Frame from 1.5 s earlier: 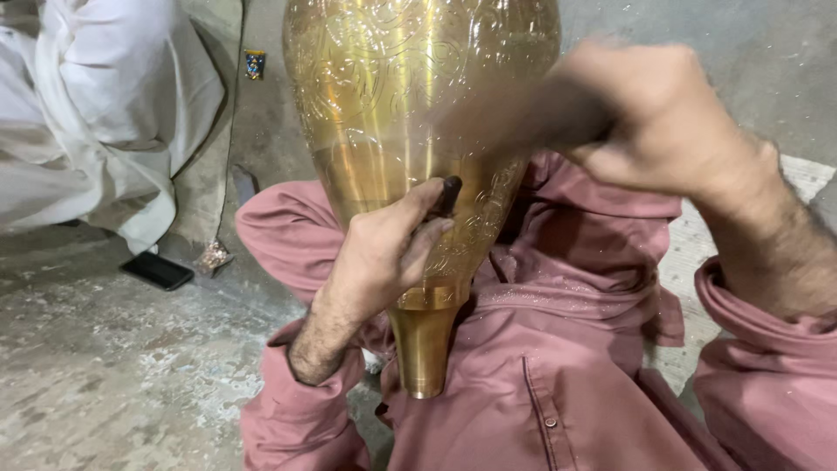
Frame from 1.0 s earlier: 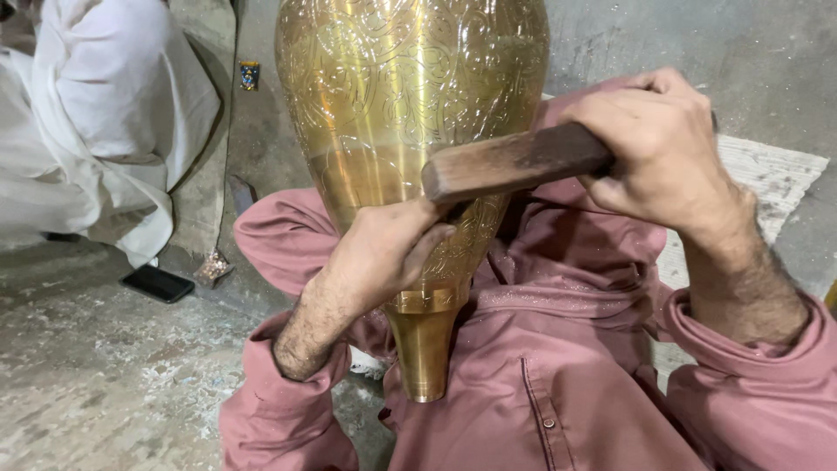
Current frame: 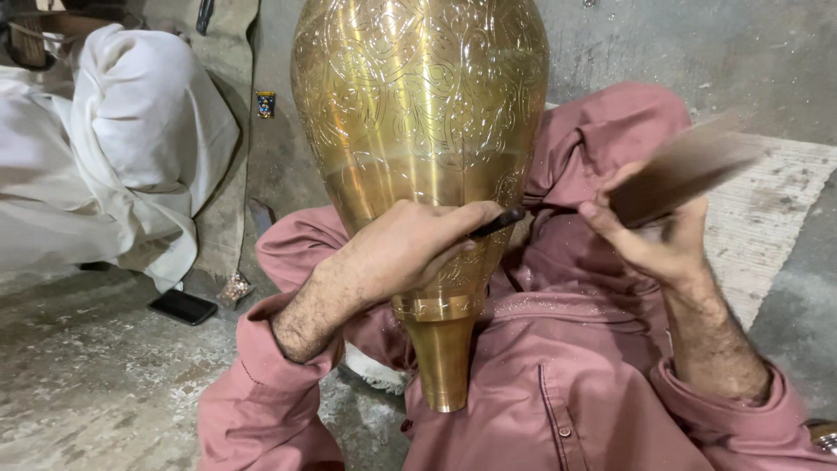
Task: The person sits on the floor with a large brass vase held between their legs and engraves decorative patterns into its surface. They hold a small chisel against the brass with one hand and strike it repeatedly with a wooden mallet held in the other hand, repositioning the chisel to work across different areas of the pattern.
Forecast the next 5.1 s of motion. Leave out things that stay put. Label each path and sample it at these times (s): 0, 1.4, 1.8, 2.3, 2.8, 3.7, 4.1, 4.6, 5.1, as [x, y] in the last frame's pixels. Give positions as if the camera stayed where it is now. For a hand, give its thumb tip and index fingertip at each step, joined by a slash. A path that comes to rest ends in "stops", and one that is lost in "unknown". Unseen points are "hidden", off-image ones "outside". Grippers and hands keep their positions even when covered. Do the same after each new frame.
small dark chisel: [492, 225] [506, 247] [504, 263] [505, 278] [496, 281] stops
wooden mallet: [670, 177] [655, 239] [599, 266] [631, 298] [560, 293] [670, 324] [579, 293] [626, 322] [561, 305]
left hand: [461, 246]/[493, 206] [463, 251]/[515, 234] [466, 249]/[519, 253] [469, 255]/[517, 269] [474, 264]/[513, 281] [475, 264]/[519, 271] [480, 265]/[526, 279] [475, 261]/[518, 276] [462, 259]/[518, 280]
right hand: [594, 208]/[607, 191] [582, 237]/[599, 227] [568, 255]/[594, 241] [563, 266]/[588, 247] [524, 328]/[551, 284] [561, 325]/[591, 305] [540, 331]/[573, 302] [536, 329]/[551, 323] [525, 335]/[562, 301]

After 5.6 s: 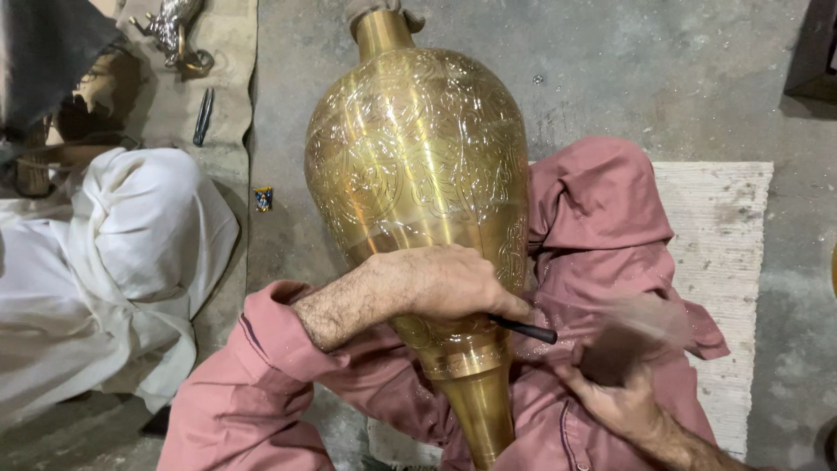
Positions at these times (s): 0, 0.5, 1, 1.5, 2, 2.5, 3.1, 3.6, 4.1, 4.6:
small dark chisel: [522, 328] [524, 326] [528, 323] [526, 327] [521, 326] [509, 319] [507, 310] [492, 304] [476, 298] [460, 291]
wooden mallet: [628, 343] [650, 358] [669, 322] [643, 351] [635, 351] [580, 324] [598, 311] [573, 289] [582, 267] [599, 233]
left hand: [495, 317]/[539, 324] [493, 308]/[537, 320] [488, 304]/[544, 315] [492, 304]/[537, 319] [480, 299]/[531, 315] [470, 301]/[526, 310] [448, 312]/[509, 297] [443, 309]/[489, 291] [444, 313]/[482, 285] [450, 313]/[461, 277]
right hand: [559, 366]/[571, 361] [560, 363]/[577, 348] [588, 356]/[606, 334] [571, 359]/[595, 323] [567, 356]/[582, 329] [571, 359]/[589, 320] [594, 344]/[604, 307] [615, 308]/[609, 279] [635, 288]/[634, 260] [675, 251]/[671, 228]

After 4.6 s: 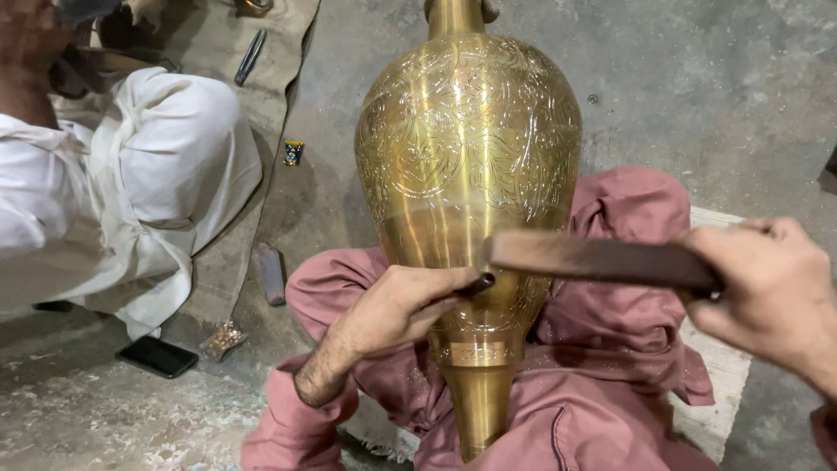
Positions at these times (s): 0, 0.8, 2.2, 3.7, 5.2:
small dark chisel: [473, 285] [473, 284] [439, 277] [394, 265] [423, 184]
wooden mallet: [615, 262] [627, 200] [517, 175] [575, 204] [600, 123]
left hand: [458, 305]/[477, 272] [451, 309]/[473, 272] [453, 298]/[443, 267] [423, 288]/[401, 255] [447, 200]/[429, 179]
right hand: [686, 295]/[688, 271] [627, 251]/[632, 196] [578, 185]/[577, 158] [588, 245]/[580, 213] [644, 142]/[644, 106]

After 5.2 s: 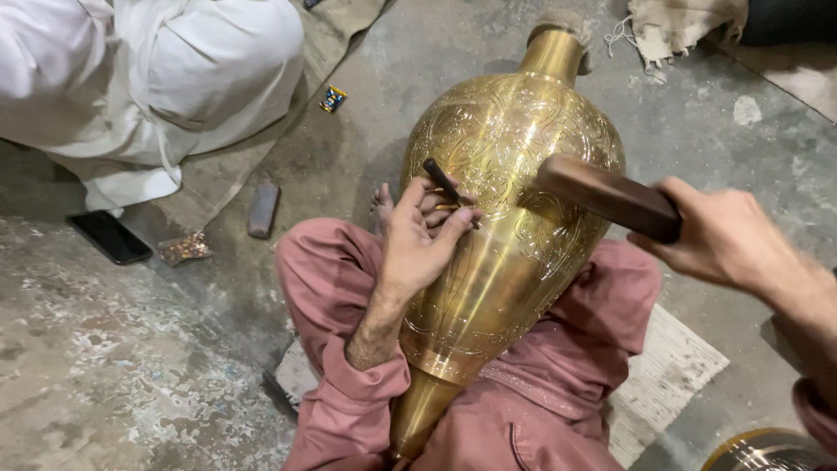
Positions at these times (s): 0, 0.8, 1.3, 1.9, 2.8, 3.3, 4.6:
small dark chisel: [449, 188] [485, 201] [497, 205] [502, 203] [455, 224] [493, 226] [512, 243]
wooden mallet: [617, 201] [635, 199] [707, 141] [647, 126] [525, 125] [606, 168] [622, 186]
left hand: [464, 213]/[456, 187] [493, 233]/[486, 197] [495, 239]/[494, 196] [499, 240]/[497, 192] [476, 244]/[463, 224] [494, 258]/[488, 217] [493, 268]/[507, 232]
right hand: [646, 236]/[660, 204] [660, 246]/[685, 195] [641, 195]/[677, 147] [615, 192]/[634, 148] [584, 166]/[589, 119] [635, 220]/[658, 177] [601, 238]/[648, 204]

